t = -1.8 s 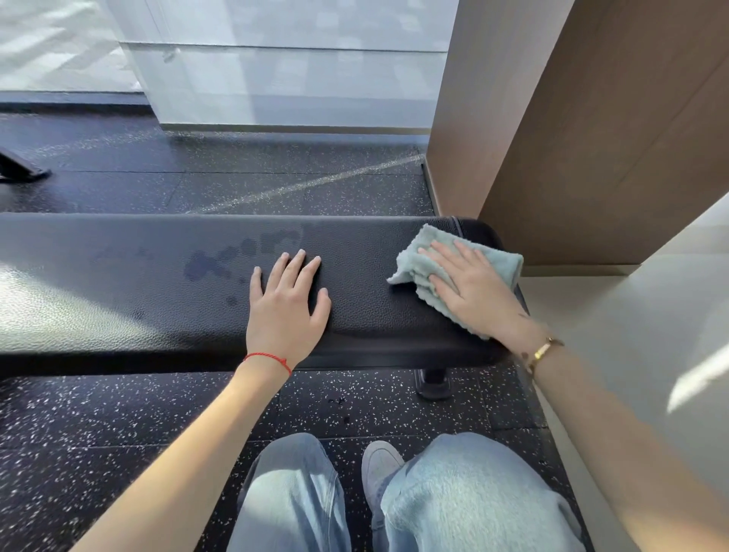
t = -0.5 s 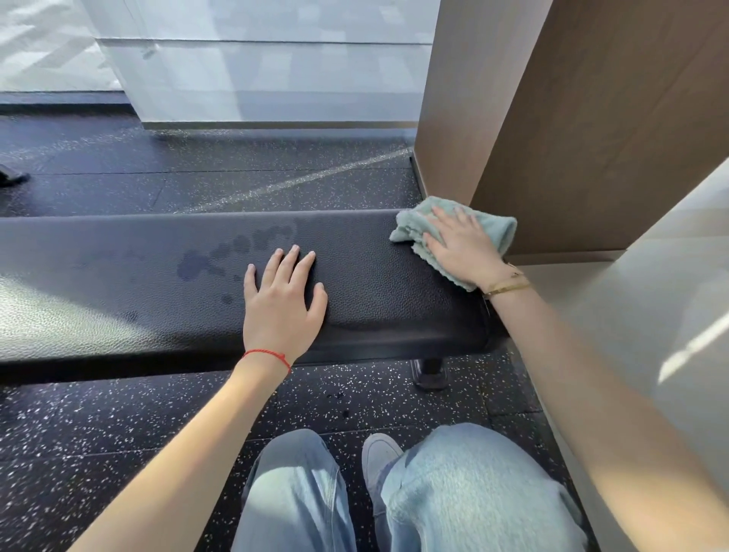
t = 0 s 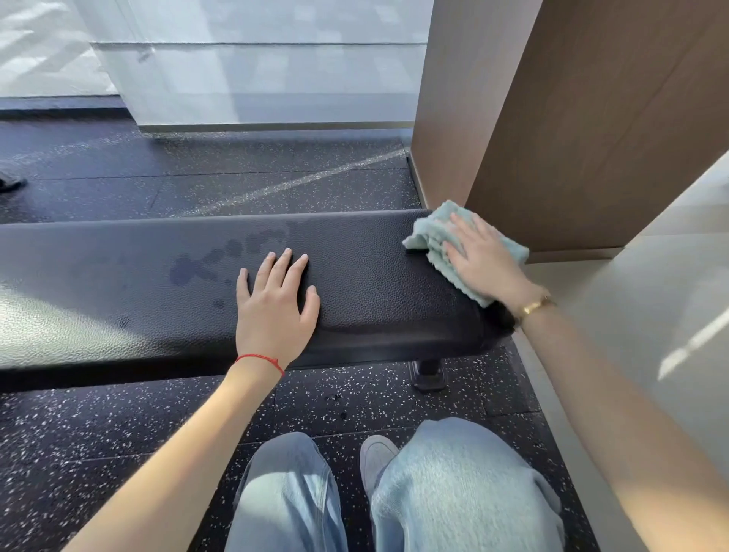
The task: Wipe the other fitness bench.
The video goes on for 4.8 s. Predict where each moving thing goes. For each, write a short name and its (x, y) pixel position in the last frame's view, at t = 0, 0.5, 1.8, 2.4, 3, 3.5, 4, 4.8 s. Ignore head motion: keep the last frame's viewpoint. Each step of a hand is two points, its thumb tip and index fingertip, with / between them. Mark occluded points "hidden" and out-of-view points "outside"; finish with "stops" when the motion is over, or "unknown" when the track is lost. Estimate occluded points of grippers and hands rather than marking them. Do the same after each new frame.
light green cleaning cloth: (465, 249) (455, 278) (431, 240) (389, 237) (306, 234) (319, 234) (385, 267) (350, 282)
left hand: (310, 286)/(300, 256) (311, 287)/(300, 257) (310, 286)/(300, 257) (290, 282)/(283, 253) (203, 291)/(194, 263) stops
right hand: (444, 241)/(444, 216) (431, 280)/(419, 249) (400, 242)/(400, 211) (360, 232)/(358, 206) (276, 232)/(269, 206) (287, 232)/(281, 207) (357, 266)/(343, 235) (319, 291)/(302, 259)

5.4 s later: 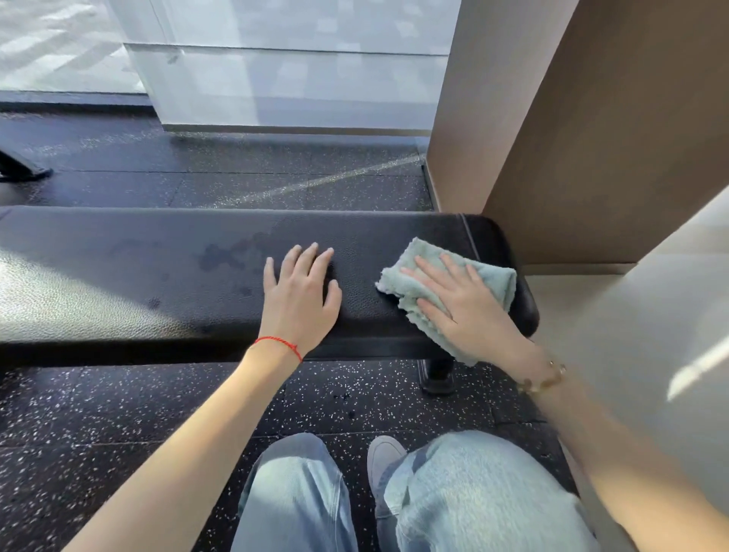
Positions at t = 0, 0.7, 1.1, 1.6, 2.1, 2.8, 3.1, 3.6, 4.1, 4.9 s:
light green cleaning cloth: (448, 293) (407, 295) (391, 256) (319, 264) (276, 267) (245, 247) (186, 254) (216, 275) (222, 227) (183, 269)
left hand: (332, 281)/(327, 249) (254, 276)/(246, 246) (212, 276)/(203, 248) (210, 275)/(202, 245) (190, 274)/(182, 239) (98, 278)/(84, 246) (98, 279)/(83, 247) (99, 279)/(86, 248) (100, 279)/(88, 249) (93, 277)/(85, 246)
right hand: (422, 298)/(409, 264) (377, 303)/(360, 273) (361, 252)/(353, 226) (299, 271)/(277, 247) (255, 290)/(227, 267) (219, 255)/(200, 232) (156, 277)/(137, 249) (184, 296)/(165, 265) (186, 228)/(177, 206) (161, 296)/(131, 268)

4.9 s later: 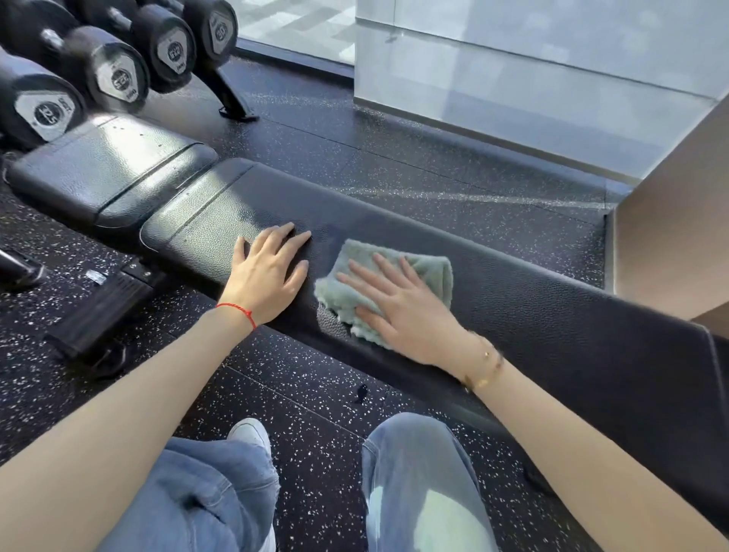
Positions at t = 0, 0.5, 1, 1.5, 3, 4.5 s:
light green cleaning cloth: (385, 288) (361, 252) (377, 245) (398, 243) (464, 303) (468, 290)
left hand: (304, 260)/(306, 228) (296, 257)/(292, 222) (297, 257)/(295, 225) (297, 256)/(294, 225) (296, 257)/(294, 226) (381, 275)/(381, 240)
right hand: (359, 307)/(342, 269) (332, 261)/(320, 229) (347, 252)/(336, 222) (366, 242)/(361, 213) (439, 304)/(422, 271) (434, 290)/(430, 255)

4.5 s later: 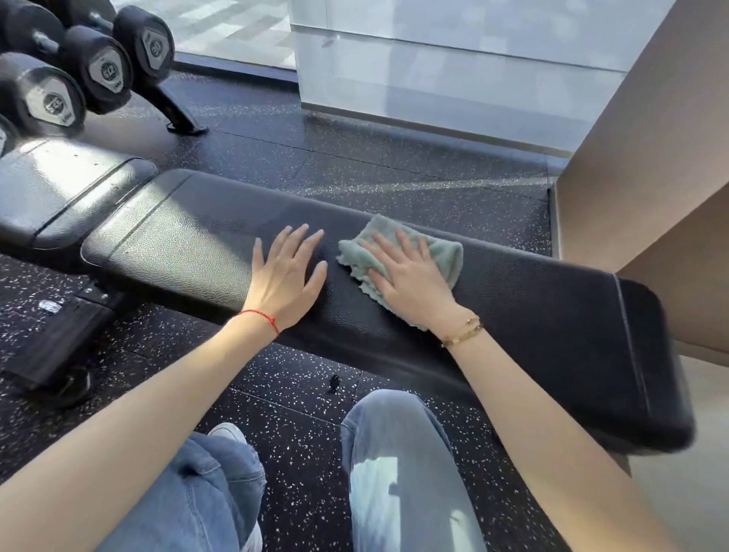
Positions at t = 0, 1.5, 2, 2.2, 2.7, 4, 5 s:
light green cleaning cloth: (402, 264) (473, 341) (354, 297) (301, 275) (218, 236) (200, 234) (179, 182)
left hand: (320, 261)/(318, 228) (337, 268)/(336, 241) (258, 247)/(259, 217) (170, 229)/(171, 203) (138, 229)/(150, 202) (133, 229)/(142, 197) (71, 226)/(82, 205)
right hand: (370, 268)/(365, 237) (446, 357)/(431, 316) (322, 305)/(314, 269) (264, 279)/(261, 246) (189, 243)/(184, 212) (181, 257)/(157, 227) (144, 186)/(144, 164)

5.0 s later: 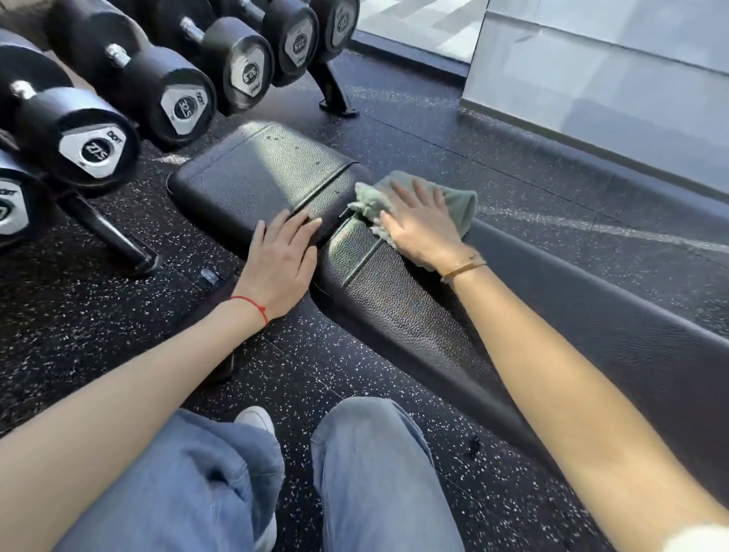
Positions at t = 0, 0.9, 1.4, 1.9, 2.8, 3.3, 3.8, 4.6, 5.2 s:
light green cleaning cloth: (415, 213) (485, 351) (492, 307) (478, 253) (380, 266) (380, 245) (311, 205) (278, 156) (240, 150)
left hand: (312, 248)/(316, 221) (374, 266)/(384, 236) (386, 273)/(392, 242) (341, 251)/(344, 221) (282, 233)/(279, 202) (262, 223)/(259, 195) (232, 202)/(227, 175) (206, 202)/(203, 174) (191, 200)/(184, 171)
right hand: (381, 212)/(379, 184) (452, 374)/(439, 321) (452, 320)/(445, 277) (442, 247)/(442, 214) (361, 284)/(340, 247) (381, 263)/(349, 224) (287, 213)/(275, 180) (248, 154)/(244, 130) (210, 152)/(202, 131)

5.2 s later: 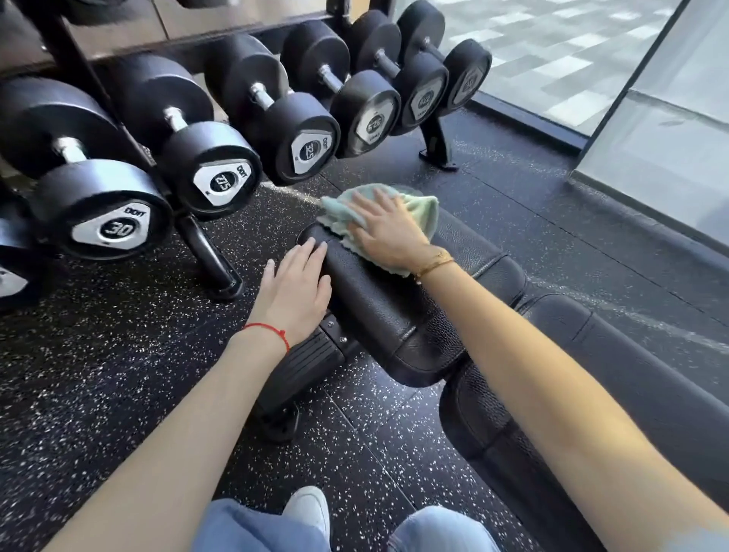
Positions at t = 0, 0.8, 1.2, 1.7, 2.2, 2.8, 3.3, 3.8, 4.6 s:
light green cleaning cloth: (379, 223) (476, 292) (440, 304) (398, 227) (412, 212) (459, 256) (535, 302) (579, 352) (641, 390)
left hand: (323, 274)/(320, 239) (337, 279)/(335, 246) (342, 277)/(336, 245) (336, 276)/(333, 244) (337, 276)/(330, 241) (354, 281)/(348, 246) (401, 307)/(398, 271) (465, 342)/(467, 301) (501, 376)/(502, 333)
right hand: (350, 222)/(344, 196) (453, 298)/(443, 259) (412, 317)/(393, 278) (368, 227)/(363, 201) (386, 207)/(385, 185) (425, 257)/(421, 226) (510, 310)/(494, 266) (556, 358)/(544, 310) (614, 385)/(609, 338)

